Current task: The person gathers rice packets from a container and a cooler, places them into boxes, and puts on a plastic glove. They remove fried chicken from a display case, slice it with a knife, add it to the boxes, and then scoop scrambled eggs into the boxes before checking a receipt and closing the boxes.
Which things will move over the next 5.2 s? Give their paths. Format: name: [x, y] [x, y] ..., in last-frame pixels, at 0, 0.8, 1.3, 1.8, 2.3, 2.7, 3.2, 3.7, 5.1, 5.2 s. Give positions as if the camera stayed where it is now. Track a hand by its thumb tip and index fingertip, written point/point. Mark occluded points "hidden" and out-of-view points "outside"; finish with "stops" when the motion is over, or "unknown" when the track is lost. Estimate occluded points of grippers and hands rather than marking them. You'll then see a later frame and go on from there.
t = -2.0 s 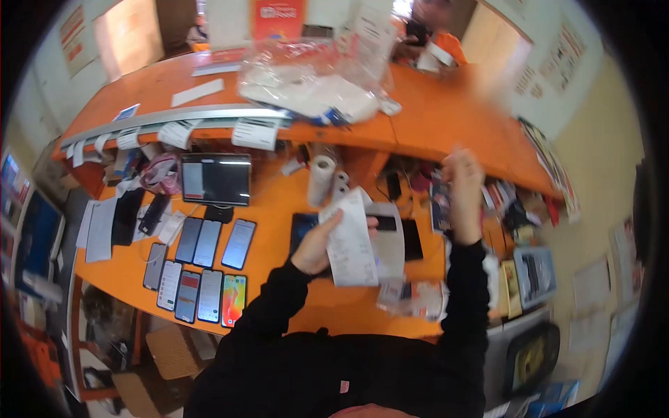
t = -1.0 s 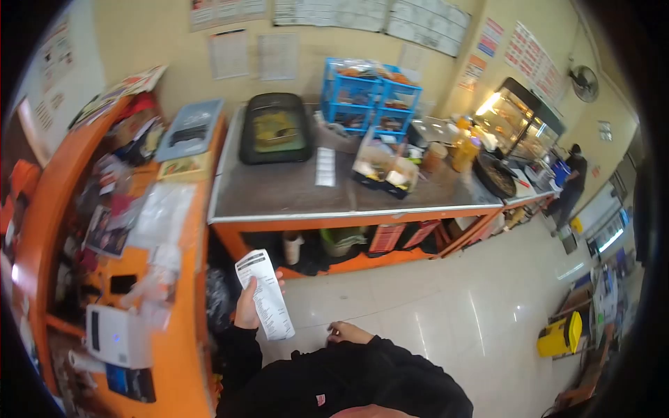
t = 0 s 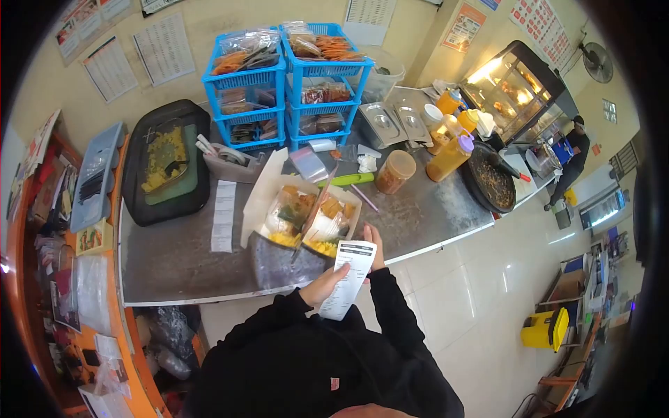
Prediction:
white paper receipt: [347, 278] [373, 232] stops
pink pen: [364, 198] [408, 220] [405, 212] [396, 222] [403, 221] [395, 225] [393, 224] [399, 225] [398, 236] [398, 236]
left hand: [349, 264]/[364, 269] [380, 224]/[366, 205] [383, 241]/[376, 229] [384, 245]/[374, 228] [383, 244]/[374, 229] [382, 246]/[373, 230] [382, 244]/[373, 229] [382, 246]/[375, 236] stops
right hand: [363, 229]/[363, 222] [397, 221]/[398, 221] [388, 214]/[389, 212] [379, 224]/[381, 221] [386, 221]/[388, 220] [377, 226]/[381, 224] [378, 226]/[381, 224] [384, 227]/[387, 225] [384, 238]/[388, 236] [382, 237]/[386, 236]

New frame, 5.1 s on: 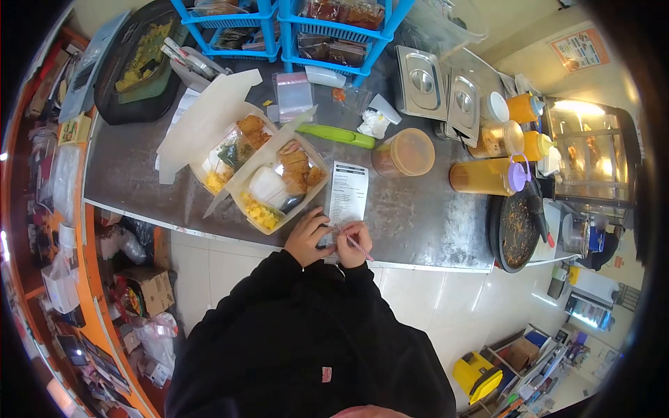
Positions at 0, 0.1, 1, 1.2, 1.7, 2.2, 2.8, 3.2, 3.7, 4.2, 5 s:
pink pen: [355, 245] [355, 245] [353, 246] [369, 244] [391, 193] stops
orange Mang Katsu meal box: [281, 184] [281, 184] [281, 184] [281, 184] [281, 184] [280, 187] [275, 196] [277, 198] [285, 190] [287, 193] [279, 202]
left hand: [333, 245]/[330, 230] [332, 245]/[330, 230] [331, 245]/[329, 231] [333, 245]/[328, 233] [334, 246]/[327, 231] [313, 213]/[320, 196] [242, 229]/[239, 213] [268, 233]/[255, 224] [253, 202]/[255, 202] [259, 205]/[247, 195] [285, 226]/[268, 193]
right hand: [342, 232]/[347, 234] [340, 231]/[345, 233] [339, 234]/[344, 236] [360, 229]/[363, 230] [373, 209]/[378, 194] [328, 194]/[331, 169] [369, 215]/[368, 208] [304, 170]/[314, 142] [312, 171]/[327, 172] [312, 167]/[312, 170] [312, 215]/[294, 191]

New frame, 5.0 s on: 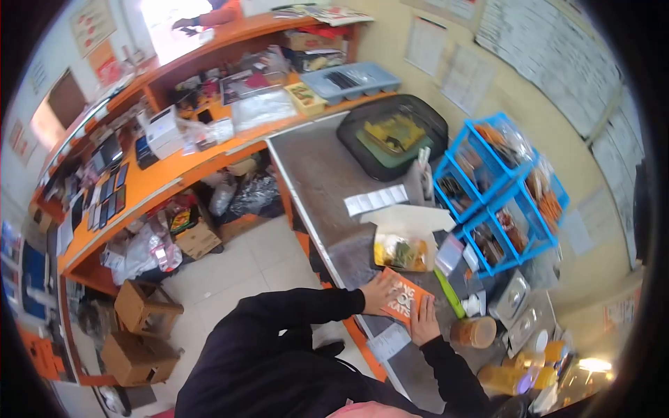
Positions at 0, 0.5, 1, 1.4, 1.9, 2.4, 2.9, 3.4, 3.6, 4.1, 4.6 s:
orange Mang Katsu meal box: [405, 299] [389, 297] [374, 282] [374, 282] [374, 282] [374, 282] [374, 282] [394, 294] [400, 294] stops
small white folded paper: hidden [188, 59] [188, 59] [211, 98] [187, 81] [136, 165] [134, 172] stops
left hand: [387, 315]/[403, 289] [331, 262]/[341, 237] [223, 131]/[217, 122] [223, 115]/[221, 106] [217, 106]/[219, 109] [137, 173]/[144, 172] [160, 153]/[157, 154] [305, 263]/[315, 257] [360, 310]/[381, 301] [371, 306]/[391, 296] [372, 305]/[388, 296]
right hand: [406, 323]/[415, 301] [391, 323]/[407, 299] [247, 230]/[249, 220] [260, 192]/[261, 190] [224, 139]/[225, 122] [209, 182]/[211, 164] [217, 216]/[226, 204] [375, 318]/[388, 305] [377, 318]/[385, 306] stops

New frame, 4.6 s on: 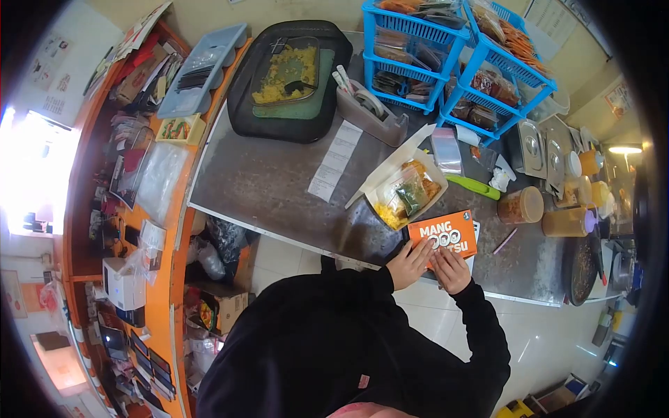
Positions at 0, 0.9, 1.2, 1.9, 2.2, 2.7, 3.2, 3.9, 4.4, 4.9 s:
small white sticker label: [320, 191] [320, 191] [316, 191] [321, 192] [322, 191] [386, 231] [454, 276] [460, 263] hidden hidden
left hand: [423, 269]/[429, 250] [322, 171]/[313, 160] [329, 172]/[323, 167] [329, 172]/[325, 168] [329, 169]/[324, 167] [324, 167]/[312, 156] [438, 268]/[449, 244] [443, 266]/[450, 244] [439, 265]/[447, 244] [438, 264]/[437, 242]
right hand: [438, 271]/[434, 256] [326, 191]/[340, 181] [327, 193]/[335, 186] [328, 191]/[336, 189] [326, 190]/[331, 189] [292, 261]/[292, 258] [454, 278]/[458, 273] [453, 264]/[459, 257] [448, 276]/[447, 268] [467, 259]/[470, 248]

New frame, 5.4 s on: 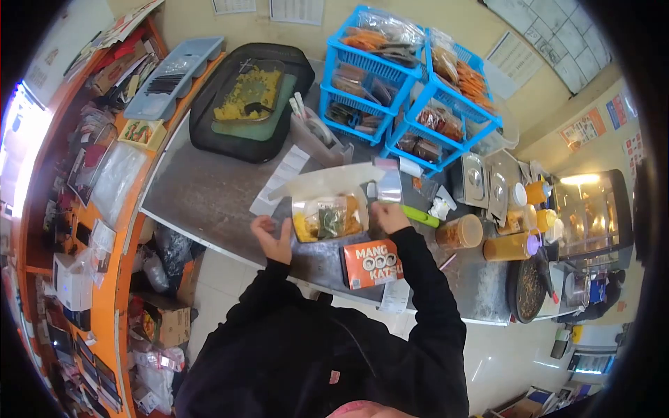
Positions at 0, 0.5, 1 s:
left hand: [283, 221]/[265, 216] [308, 227]/[293, 200] [307, 211]/[297, 201]
right hand: [377, 199]/[380, 205] [353, 216]/[371, 193] [355, 196]/[370, 206]

